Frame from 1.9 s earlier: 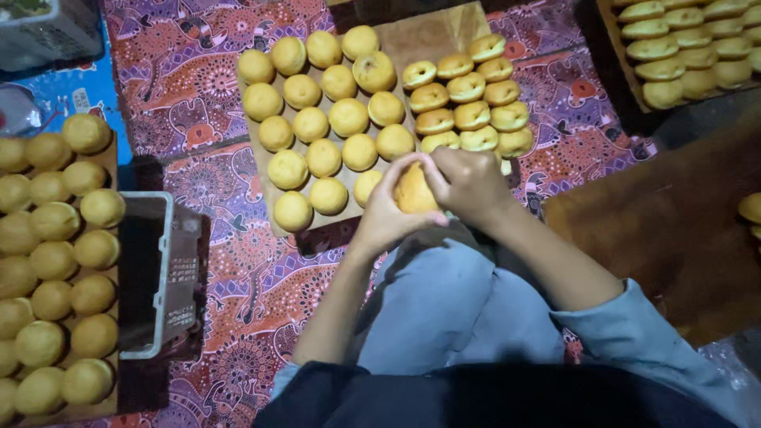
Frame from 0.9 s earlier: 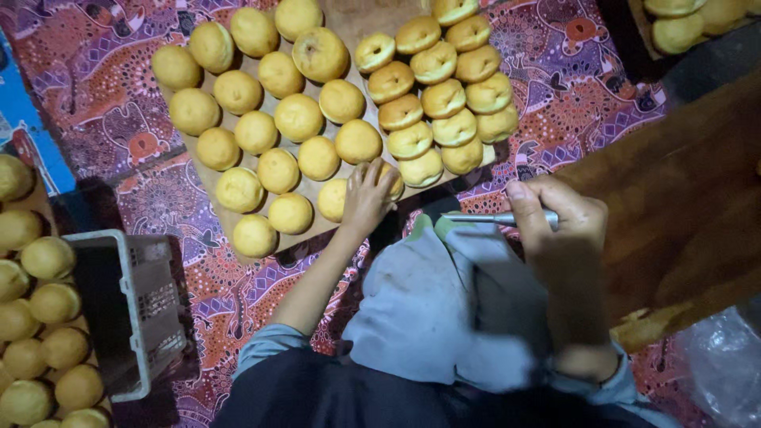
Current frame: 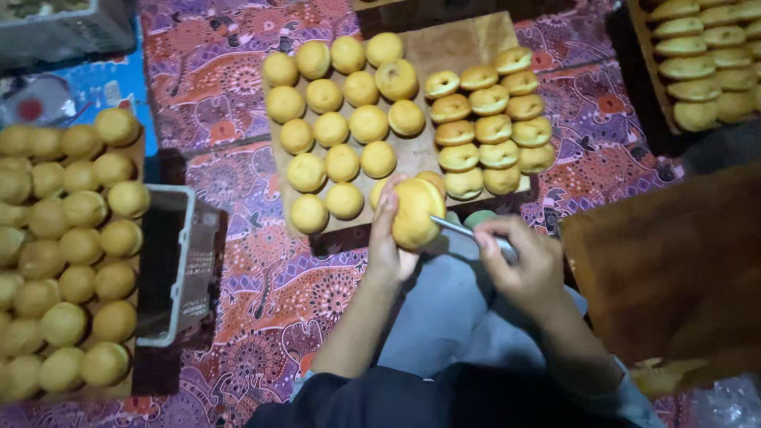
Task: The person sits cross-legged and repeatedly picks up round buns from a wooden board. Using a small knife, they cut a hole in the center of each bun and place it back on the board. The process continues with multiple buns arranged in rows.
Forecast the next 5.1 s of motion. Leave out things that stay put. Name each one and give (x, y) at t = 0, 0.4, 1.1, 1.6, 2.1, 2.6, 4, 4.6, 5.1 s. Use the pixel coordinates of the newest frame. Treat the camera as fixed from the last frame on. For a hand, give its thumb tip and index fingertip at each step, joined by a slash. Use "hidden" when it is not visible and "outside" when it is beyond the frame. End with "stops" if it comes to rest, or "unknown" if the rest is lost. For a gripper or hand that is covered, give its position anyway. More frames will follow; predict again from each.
small metal knife: (473, 235) (499, 292) (529, 272) (522, 247) (508, 210) (523, 211) (502, 302) (522, 302) (522, 286)
round golden bun: (415, 214) (447, 268) (481, 270) (481, 243) (422, 177) (426, 165) stops
round golden bun: (407, 117) (407, 117) (407, 117) (407, 117) (407, 117) (407, 117) (465, 272) (476, 280) (476, 280)
left hand: (390, 196)/(401, 178) (451, 257)/(452, 232) (486, 244)/(490, 220) (467, 207)/(478, 193) (432, 199)/(429, 161) (417, 177)/(425, 146) (474, 266)/(471, 235) (484, 273)/(482, 240) (478, 253)/(486, 237)
right hand: (483, 235)/(486, 228) (493, 272)/(499, 284) (504, 252)/(506, 264) (508, 215)/(510, 226) (527, 187)/(527, 201) (547, 188)/(545, 209) (496, 283)/(501, 291) (513, 275)/(515, 284) (504, 260)/(507, 271)

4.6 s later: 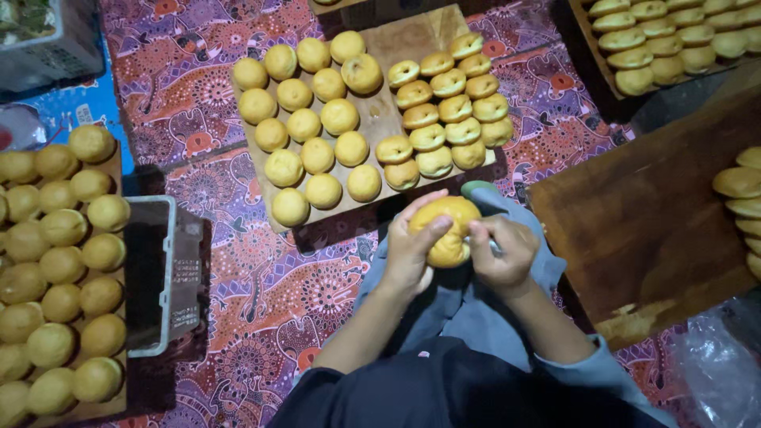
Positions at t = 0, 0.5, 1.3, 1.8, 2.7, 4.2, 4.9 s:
small metal knife: (487, 243) (487, 229) (492, 196) (494, 210) (456, 185) (449, 212) (470, 211)
round golden bun: (445, 231) (446, 233) (394, 143) (387, 125) stops
large bun with a brown spot: (361, 74) (361, 74) (361, 74) (361, 74) (382, 168) (395, 198) (402, 203)
left hand: (449, 220)/(447, 193) (443, 205)/(449, 191) (397, 153)/(402, 121) (382, 132)/(387, 107) (361, 156)/(360, 138) (370, 185)/(379, 158) (376, 179)/(390, 160)
right hand: (476, 219)/(480, 228) (468, 207)/(472, 219) (504, 170)/(503, 183) (509, 190)/(509, 198) (462, 188)/(468, 180) (457, 212)/(466, 213) (486, 201)/(493, 204)

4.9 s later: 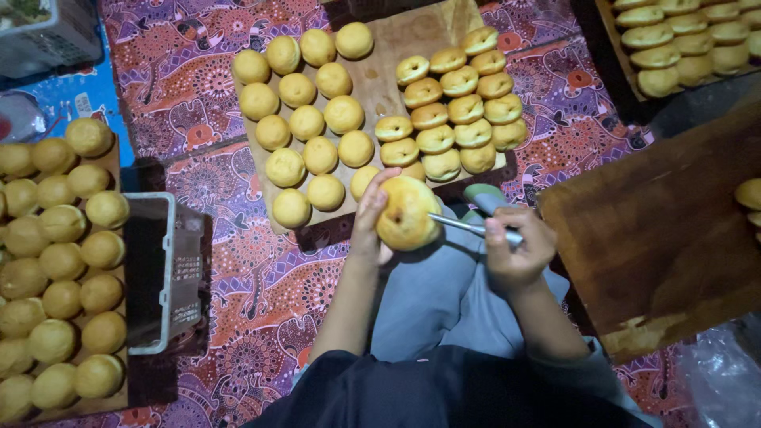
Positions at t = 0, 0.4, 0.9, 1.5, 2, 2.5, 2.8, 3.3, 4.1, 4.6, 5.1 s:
small metal knife: (474, 228) (453, 232) (433, 236) (459, 231) (461, 229) (450, 244) (444, 254) (462, 249) (510, 226) (503, 241) (505, 248)
large bun with a brown spot: (407, 213) (383, 224) (403, 230) (418, 227) (424, 233) (424, 243) (423, 247) (408, 240) (373, 178) (387, 105) (387, 109)
left hand: (379, 191)/(395, 171) (359, 194)/(384, 180) (388, 204)/(404, 188) (445, 259)/(430, 194) (441, 258)/(432, 205) (447, 273)/(443, 218) (441, 288)/(437, 220) (431, 281)/(418, 207) (388, 200)/(376, 153) (383, 117)/(401, 86) (382, 117)/(388, 89)
right hand: (492, 219)/(499, 222) (458, 241)/(473, 229) (423, 243)/(429, 227) (462, 224)/(470, 220) (451, 215)/(462, 225) (434, 243)/(450, 247) (460, 236)/(470, 242) (472, 244)/(483, 237) (530, 215)/(533, 221) (520, 232)/(523, 230) (515, 239)/(523, 234)

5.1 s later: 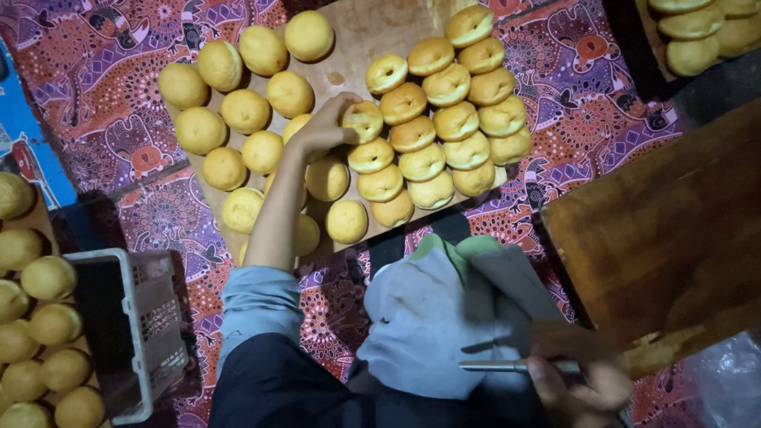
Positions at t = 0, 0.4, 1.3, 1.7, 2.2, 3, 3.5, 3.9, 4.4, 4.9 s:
small metal knife: (518, 366) (525, 373) (475, 298) (460, 379) (476, 380) (499, 381) (482, 361) (467, 354) (471, 354) (464, 328)
round golden bun: (309, 36) (309, 36) (375, 239) (404, 340) (459, 398) (441, 378) (430, 354) (334, 113) (339, 93) (339, 93)
left hand: (357, 137)/(361, 99) (328, 75)/(325, 59) (347, 228)/(358, 200) (394, 340)/(399, 295) (456, 371)/(464, 341) (437, 350)/(439, 318) (443, 391)/(434, 316) (341, 128)/(340, 93) (308, 125)/(300, 115) (359, 238)/(332, 221)
right hand: (531, 357)/(540, 347) (549, 365)/(553, 354) (490, 303)/(490, 299) (465, 374)/(478, 379) (498, 403)/(507, 412) (467, 357)/(473, 362) (468, 330)/(470, 336) (488, 339)/(485, 351) (495, 339)/(488, 335) (482, 322)/(476, 314)

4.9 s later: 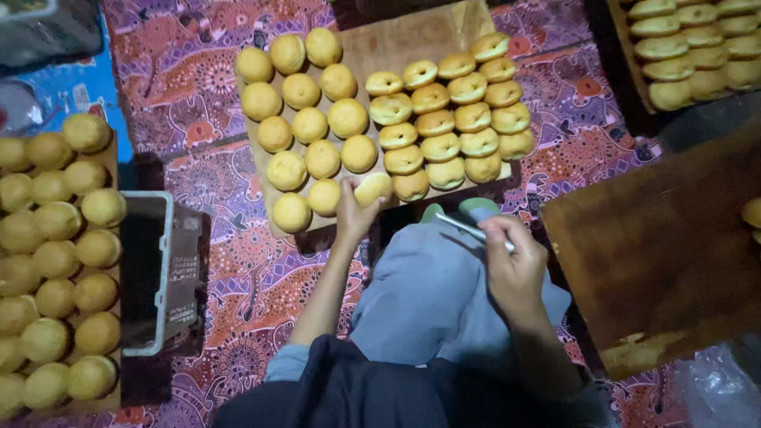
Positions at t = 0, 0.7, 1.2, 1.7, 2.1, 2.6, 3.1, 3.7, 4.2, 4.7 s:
small metal knife: (474, 232) (449, 300) (458, 296) (463, 276) (467, 261) (471, 244) (476, 248) (474, 251) (458, 248) (451, 266)
round golden bun: (373, 190) (407, 273) (428, 284) (441, 285) (430, 264) (367, 188) (371, 187) stops
round golden bun: (359, 153) (359, 153) (359, 153) (359, 153) (359, 153) (359, 153) (359, 153) (351, 146) (364, 182) (390, 244)
left hand: (384, 196)/(362, 179) (413, 265)/(417, 241) (431, 264)/(437, 249) (444, 265)/(447, 247) (451, 286)/(425, 229) (369, 208)/(369, 173) (384, 211)/(365, 172) (370, 169)/(350, 146) (352, 176)/(349, 162) (381, 234)/(384, 208)
right hand: (490, 223)/(485, 222) (450, 297)/(459, 300) (467, 287)/(472, 292) (471, 268)/(477, 277) (468, 241)/(469, 251) (490, 221)/(488, 233) (495, 228)/(496, 237) (493, 230)/(489, 240) (464, 237)/(468, 237) (456, 264)/(467, 265)

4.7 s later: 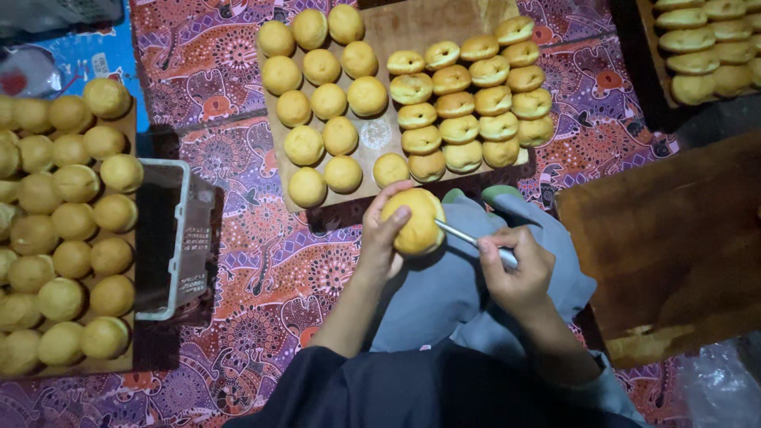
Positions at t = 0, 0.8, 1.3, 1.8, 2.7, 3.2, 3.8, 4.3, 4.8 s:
small metal knife: (476, 243) (497, 256) (520, 253) (529, 245) (493, 237) (485, 235) (479, 230) (477, 227) (502, 254)
round golden bun: (413, 221) (460, 245) (469, 247) (478, 245) (383, 147) stops
round golden bun: (367, 96) (367, 96) (367, 96) (367, 96) (367, 96) (367, 96) (359, 102) (432, 187) (468, 222)
left hand: (407, 209)/(409, 185) (453, 221)/(462, 214) (470, 225)/(476, 211) (502, 277)/(478, 209) (403, 186)/(376, 139) (400, 183)/(376, 141) (366, 100)/(343, 91) (417, 174)/(422, 154) (479, 223)/(472, 183)
right hand: (481, 241)/(492, 242) (510, 240)/(512, 241) (499, 229)/(502, 239) (512, 214)/(513, 226) (509, 216)/(506, 228) (498, 215)/(496, 227) (489, 217)/(491, 223) (481, 232)/(488, 226) (492, 231)/(497, 236)

